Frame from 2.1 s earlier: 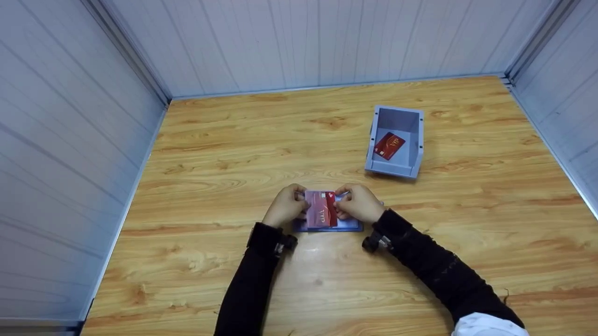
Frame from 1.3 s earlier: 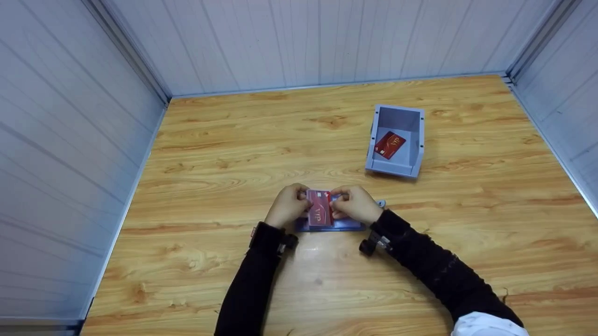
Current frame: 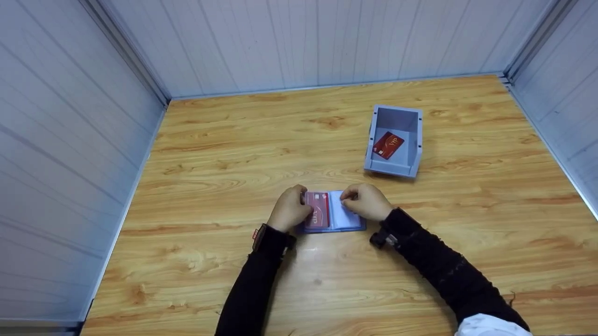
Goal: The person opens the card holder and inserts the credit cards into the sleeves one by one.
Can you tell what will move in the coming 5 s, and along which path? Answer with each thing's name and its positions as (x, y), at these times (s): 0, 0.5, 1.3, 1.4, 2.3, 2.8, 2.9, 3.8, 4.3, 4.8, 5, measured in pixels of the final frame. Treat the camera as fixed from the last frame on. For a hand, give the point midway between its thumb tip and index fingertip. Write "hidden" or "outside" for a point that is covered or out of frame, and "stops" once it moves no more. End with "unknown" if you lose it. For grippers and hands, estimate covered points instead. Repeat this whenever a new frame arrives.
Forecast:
left hand: (304, 197) (310, 200) (321, 212) stops
right hand: (340, 201) (342, 200) (359, 168) (365, 158) (382, 141) (379, 143) (379, 144) (381, 146) (384, 142) stops

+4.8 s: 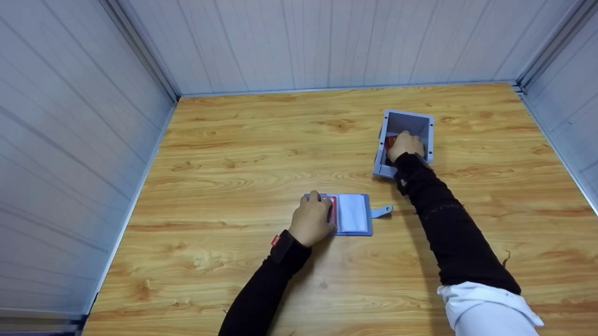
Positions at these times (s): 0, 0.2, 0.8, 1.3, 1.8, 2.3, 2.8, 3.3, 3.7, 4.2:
red VIP card: (391, 144) (391, 144) (390, 145) (390, 145) (390, 147) (390, 149) (393, 148) (400, 131) (374, 153) (350, 186)
right hand: (393, 145) (393, 145) (392, 150) (393, 146) (391, 151) (394, 148) (404, 141) (406, 127) (381, 150) (357, 183)

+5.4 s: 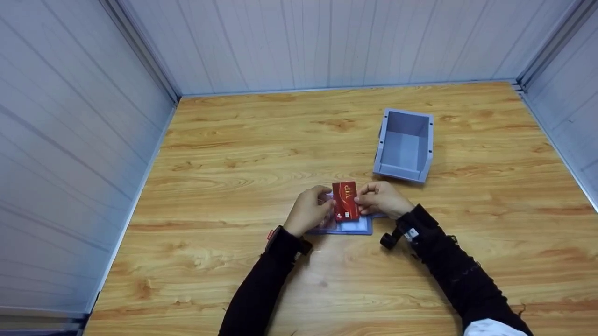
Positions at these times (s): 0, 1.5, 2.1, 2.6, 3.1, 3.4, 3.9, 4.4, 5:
red VIP card: (346, 202) (331, 201) (330, 205) (334, 210) (343, 211) (348, 211) stops
left hand: (331, 195) (318, 188) (317, 194) (321, 200) (326, 198) (332, 203) (336, 209) (314, 190) (306, 193)
right hand: (352, 198) (364, 206) stops

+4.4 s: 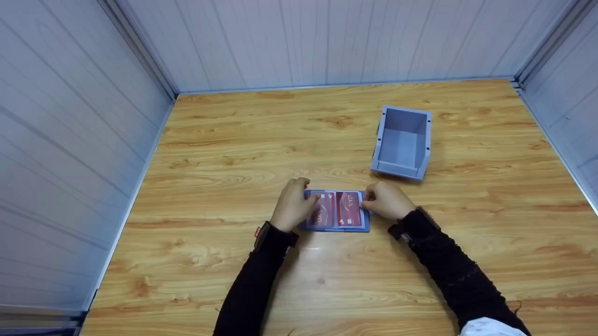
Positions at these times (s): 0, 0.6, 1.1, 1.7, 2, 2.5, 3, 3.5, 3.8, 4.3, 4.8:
blue card holder: (335, 211) (336, 211) (337, 210) (344, 211) stops
left hand: (312, 187) (304, 190) (312, 189) (331, 191) (344, 198) (350, 206) (354, 214) (354, 213) (341, 209) stops
right hand: (361, 203) (361, 204) (360, 204) (361, 203) (360, 204) (358, 204) (360, 204) (362, 203) (366, 207) (375, 212) (374, 207)

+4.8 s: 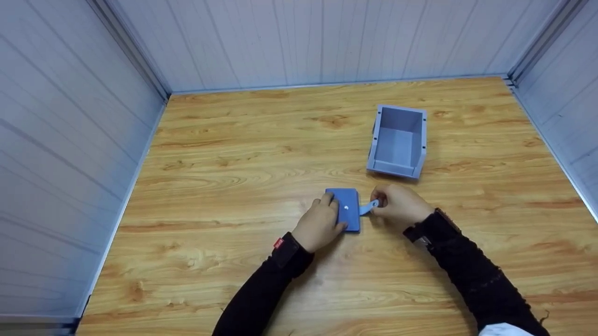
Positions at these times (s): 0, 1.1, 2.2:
right hand: (370, 207) (343, 206) (347, 203)

